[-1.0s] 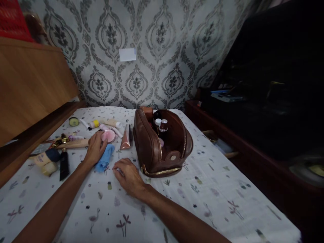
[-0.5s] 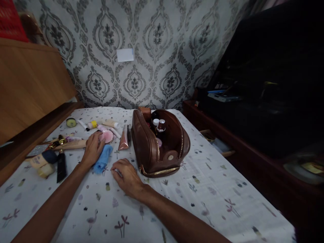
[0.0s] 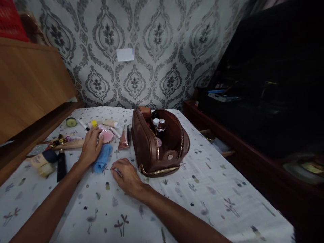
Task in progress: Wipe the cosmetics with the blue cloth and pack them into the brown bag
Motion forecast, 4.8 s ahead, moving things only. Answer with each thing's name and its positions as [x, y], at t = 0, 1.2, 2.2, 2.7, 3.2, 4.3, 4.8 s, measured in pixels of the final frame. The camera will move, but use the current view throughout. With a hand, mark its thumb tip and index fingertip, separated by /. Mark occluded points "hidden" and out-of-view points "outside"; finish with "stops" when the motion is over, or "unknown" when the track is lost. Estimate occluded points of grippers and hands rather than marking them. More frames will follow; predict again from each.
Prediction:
black cosmetic tube: [61, 166] [61, 166] [61, 166] [61, 166] [61, 166] [60, 173] [55, 163]
cream bottle with navy cap: [44, 158] [44, 158] [44, 158] [44, 158] [44, 158] [60, 161] [59, 157]
left hand: [103, 136]/[103, 130] [68, 123]/[70, 120] [39, 146]/[42, 146] [41, 143]/[44, 143] [45, 140]/[43, 148] [70, 157]/[66, 149] [75, 170]/[70, 153]

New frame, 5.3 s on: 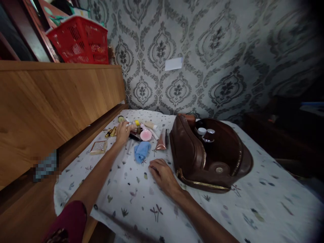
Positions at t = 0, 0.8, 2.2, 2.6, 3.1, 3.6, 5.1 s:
blue cloth: [142, 151] [142, 151] [140, 155] [138, 159] [131, 164] [136, 158] [138, 152]
glittery square compact: [99, 146] [115, 160] [143, 169] [146, 162] [149, 162] [146, 166] [149, 162]
left hand: [129, 125]/[128, 123] [117, 153]/[117, 150] [139, 154]/[144, 149] [139, 157]/[145, 152] [134, 163]/[140, 158] [140, 155]/[145, 150] [135, 150]/[138, 154]
right hand: [151, 167]/[148, 170] [151, 168]/[148, 171] [146, 178]/[144, 157] [149, 170]/[151, 154] [150, 169]/[152, 154] [149, 177]/[145, 161] [152, 163]/[153, 162]

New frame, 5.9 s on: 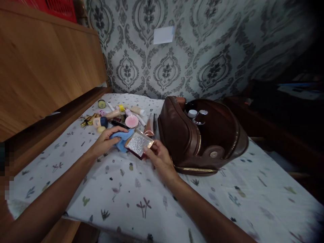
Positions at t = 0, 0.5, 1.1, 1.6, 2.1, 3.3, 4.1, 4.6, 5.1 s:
blue cloth: [122, 140] [124, 139] [125, 142] [126, 145] [125, 149] [130, 142] [128, 147] [128, 150] [132, 149]
glittery square compact: [139, 144] [141, 142] [138, 153] [140, 151] [144, 147] [137, 152] [146, 150] stops
left hand: [122, 139]/[127, 133] [127, 141]/[129, 130] [129, 142]/[129, 135] [131, 145]/[130, 139] [128, 154]/[129, 144] [132, 144]/[136, 139] [132, 147]/[137, 143] [134, 149]/[138, 143] [135, 151]/[144, 144]
right hand: [143, 145]/[147, 144] [142, 147]/[144, 137] [136, 163]/[142, 136] [135, 162]/[143, 138] [135, 154]/[147, 137] [131, 165]/[140, 146] [140, 153]/[140, 143] [137, 156]/[138, 143] [137, 149]/[143, 139]

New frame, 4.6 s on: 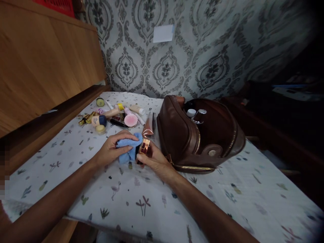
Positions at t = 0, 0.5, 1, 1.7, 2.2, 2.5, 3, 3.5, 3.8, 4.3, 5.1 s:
blue cloth: [129, 148] [133, 147] [135, 153] [126, 156] [137, 151] [129, 145] [120, 148] [118, 139] stops
glittery square compact: [144, 151] [145, 150] [149, 146] [143, 152] [147, 148] [143, 146] [150, 142] [165, 137] [173, 140] [212, 117] hidden
brown leather bag: [199, 134] [199, 134] [199, 134] [199, 134] [199, 134] [199, 134] [199, 134] [199, 134] [203, 128] [189, 145] [189, 145]
left hand: [134, 147]/[138, 141] [135, 149]/[144, 143] [135, 157]/[143, 157] [136, 149]/[138, 139] [135, 154]/[141, 146] [127, 147]/[135, 135] [124, 146]/[128, 140] [184, 114]/[190, 117] [188, 120]/[193, 125] [189, 129]/[182, 131] [195, 140]/[188, 143]
right hand: [137, 154]/[138, 141] [137, 148]/[142, 138] [145, 145]/[141, 147] [149, 145]/[136, 142] [152, 136]/[144, 145] [140, 144]/[147, 150] [153, 151]/[157, 149] [169, 148]/[174, 147] [180, 149]/[179, 147] [222, 121]/[211, 118] [207, 130]/[202, 130]

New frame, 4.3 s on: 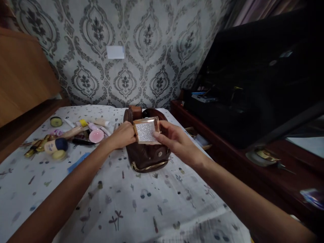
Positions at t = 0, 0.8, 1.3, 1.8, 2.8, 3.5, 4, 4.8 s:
glittery square compact: [147, 131] hidden hidden hidden hidden [154, 136] stops
left hand: [143, 136]/[140, 139] [148, 145]/[146, 147] [149, 144]/[145, 147] [149, 143]/[144, 140] [144, 139]/[146, 136] [143, 139]/[146, 133] [145, 139]/[144, 135] [146, 142]/[144, 134]
right hand: [152, 133]/[149, 130] [155, 135]/[153, 135] [152, 138]/[150, 135] [153, 137]/[151, 135] [158, 139]/[151, 133] [157, 139]/[150, 134] [154, 148]/[159, 151] [159, 162]/[160, 165]

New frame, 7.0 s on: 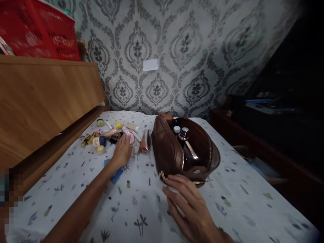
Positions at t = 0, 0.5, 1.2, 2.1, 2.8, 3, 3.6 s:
small bottle with yellow cap: [118, 126] [118, 126] [118, 126] [120, 129] [115, 136] [116, 135] hidden
left hand: [131, 146]/[132, 136] [124, 141]/[126, 135] [116, 125]/[115, 122] [120, 132]/[121, 130] [117, 132]/[116, 132] [118, 136]/[117, 132] [127, 145]/[127, 148]
right hand: [172, 196]/[163, 193] [131, 186]/[125, 188] [133, 184]/[127, 185] stops

